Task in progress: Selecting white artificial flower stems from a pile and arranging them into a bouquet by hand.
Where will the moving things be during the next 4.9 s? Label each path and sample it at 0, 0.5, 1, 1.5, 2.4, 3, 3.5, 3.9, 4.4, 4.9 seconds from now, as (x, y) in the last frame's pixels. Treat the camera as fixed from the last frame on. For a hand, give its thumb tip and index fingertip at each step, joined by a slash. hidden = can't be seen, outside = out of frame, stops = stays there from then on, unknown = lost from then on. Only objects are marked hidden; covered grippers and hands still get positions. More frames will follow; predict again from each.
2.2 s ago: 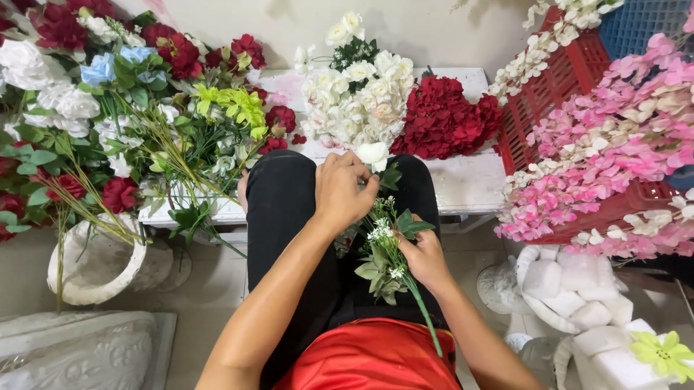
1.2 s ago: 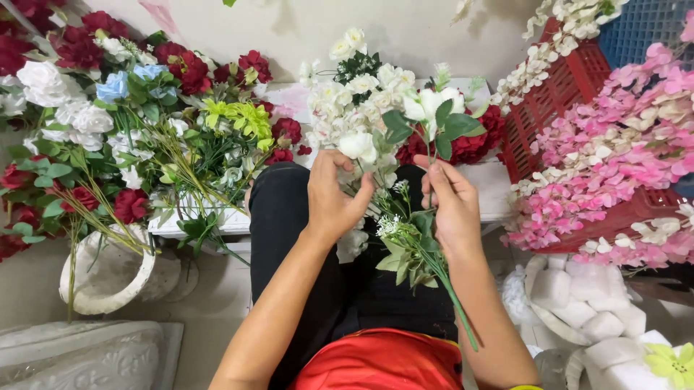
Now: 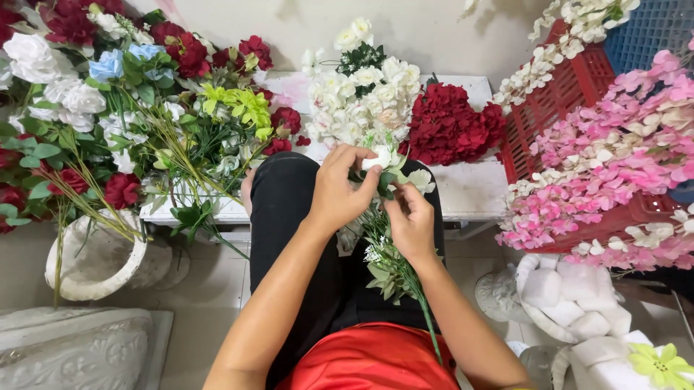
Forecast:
left hand: (379, 167)/(375, 159) (381, 170)/(380, 168) (382, 176)/(384, 172) (383, 173)/(382, 172) (391, 174)/(371, 150) (375, 157)/(365, 146) (387, 171)/(379, 145) (377, 182)/(370, 151) (368, 185)/(370, 168) (381, 171)/(374, 166)
right hand: (388, 197)/(386, 189) (382, 188)/(386, 190) (388, 197)/(390, 195) (382, 194)/(384, 197) (399, 229)/(404, 238) (414, 249)/(424, 261) (426, 267)/(425, 228) (390, 210)/(381, 205) (382, 198)/(389, 196) (390, 183)/(388, 185)

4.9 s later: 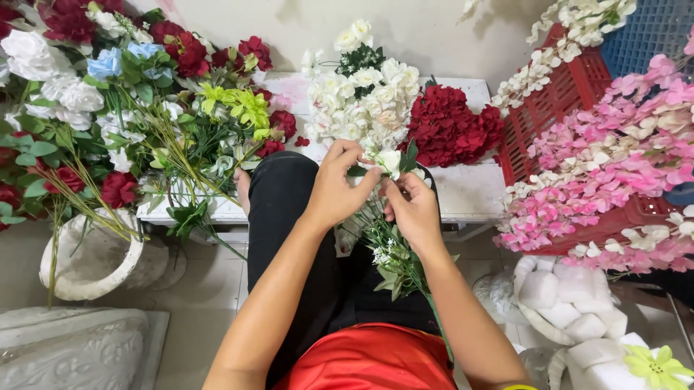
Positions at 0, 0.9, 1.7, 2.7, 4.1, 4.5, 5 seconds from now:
white artificial flower bouquet: (385, 227) (387, 220) (373, 189) (371, 193) (388, 199) (390, 207) (386, 209)
left hand: (377, 171)/(370, 166) (359, 153)/(359, 153) (379, 177)/(379, 183) (377, 176)/(385, 176) (355, 167)/(347, 179) (381, 177)/(382, 169) (389, 180)/(395, 187)
right hand: (387, 182)/(384, 185) (407, 261)/(408, 258) (379, 227)/(385, 239) (400, 202)/(404, 199) (411, 218)/(407, 183) (407, 205)/(395, 201) (386, 215)/(382, 208)

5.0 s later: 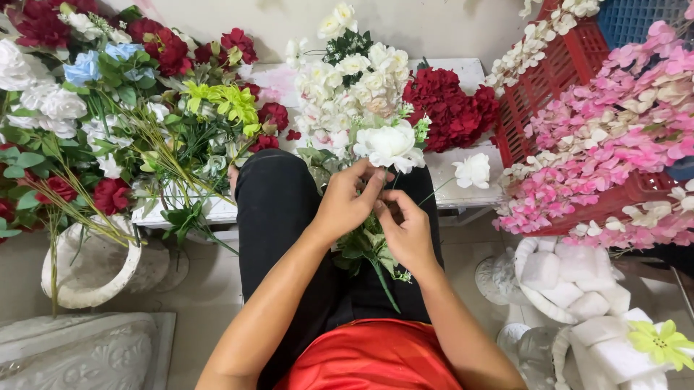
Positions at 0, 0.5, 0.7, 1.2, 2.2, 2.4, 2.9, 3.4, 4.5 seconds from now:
left hand: (378, 172)/(385, 178) (373, 169)/(378, 173) (378, 175)/(382, 172) (377, 181)/(378, 187) (362, 174)/(359, 172) (375, 175)/(383, 169) (365, 177)/(360, 178) (356, 171)/(357, 177) (363, 188)/(352, 196)
right hand: (378, 206)/(374, 200) (401, 185)/(401, 176) (388, 167)/(382, 171) (382, 153)/(382, 153) (381, 171)/(382, 171) (378, 176)/(377, 176) (369, 195)/(375, 195) (373, 242)/(385, 244) (397, 245)/(414, 212)

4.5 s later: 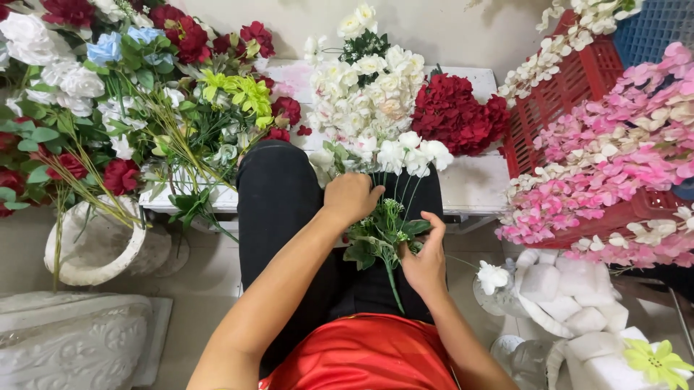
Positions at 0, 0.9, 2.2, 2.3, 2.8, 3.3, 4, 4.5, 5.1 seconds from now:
left hand: (375, 188)/(363, 195) (391, 189)/(394, 184) (385, 187)/(391, 188) (385, 186)/(389, 188) (389, 175)/(398, 168) (381, 165)/(385, 168) (373, 156)/(374, 160) (369, 175)/(368, 178) (377, 177)/(379, 183)
right hand: (404, 246)/(423, 215) (405, 148)/(397, 145) (393, 167)/(399, 177) (388, 171)/(394, 179) (389, 176)/(386, 182) (387, 179)/(382, 182) (381, 247)/(383, 237) (373, 241)/(383, 239) (396, 226)/(398, 225)

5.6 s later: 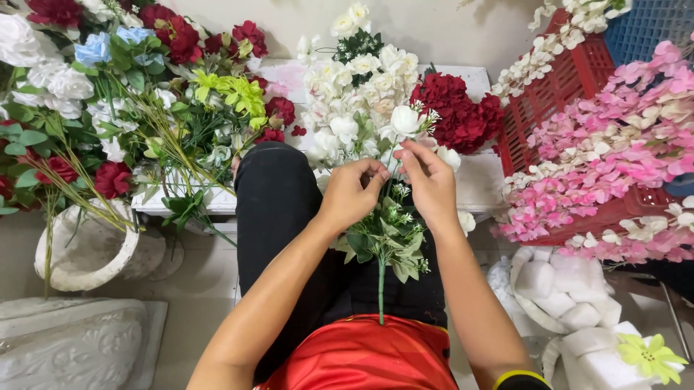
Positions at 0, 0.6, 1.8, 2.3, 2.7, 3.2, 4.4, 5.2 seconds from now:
white artificial flower bouquet: (386, 200) (381, 200) (376, 204) (373, 205) (370, 207) (382, 208) stops
left hand: (381, 176)/(384, 179) (378, 177)/(383, 178) (369, 168)/(369, 171) (362, 163)/(364, 166) (369, 166)/(370, 171) (356, 187)/(346, 201) (381, 185)/(383, 182) (370, 184)/(371, 190)
right hand: (404, 154)/(401, 147) (387, 149)/(386, 152) (380, 179)/(377, 180) (364, 222)/(367, 225) (371, 249)/(380, 249) (386, 249)/(384, 243) (384, 147)/(379, 153) (379, 174)/(380, 182)

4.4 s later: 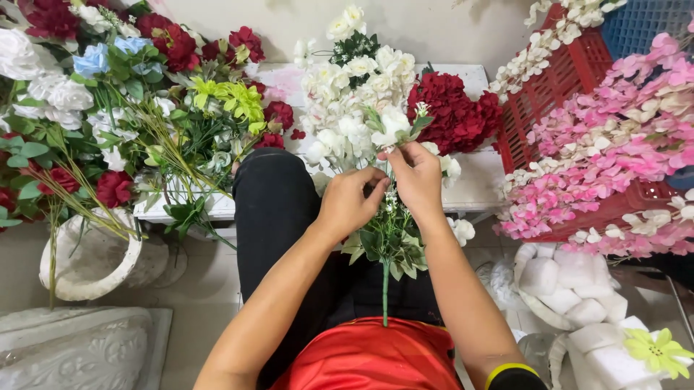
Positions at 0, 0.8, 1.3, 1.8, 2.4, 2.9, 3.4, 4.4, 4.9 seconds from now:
white artificial flower bouquet: (387, 202) (384, 204) (378, 207) (385, 207) (388, 205) (410, 186) (428, 159) (373, 200) (360, 188)
left hand: (382, 185)/(384, 182) (372, 184)/(373, 190) (369, 168)/(371, 170) (363, 159)/(362, 166) (368, 164)/(372, 161) (360, 161)/(364, 163) (367, 150)/(370, 155) (358, 164)/(352, 167) (335, 151)/(340, 147)
right hand: (385, 147)/(381, 153) (380, 174)/(381, 182) (381, 183)/(376, 196) (384, 231)/(390, 236) (395, 231)/(388, 233) (429, 218)/(430, 221) (420, 219)/(423, 218) (394, 221)/(400, 209) (379, 220)/(387, 202)

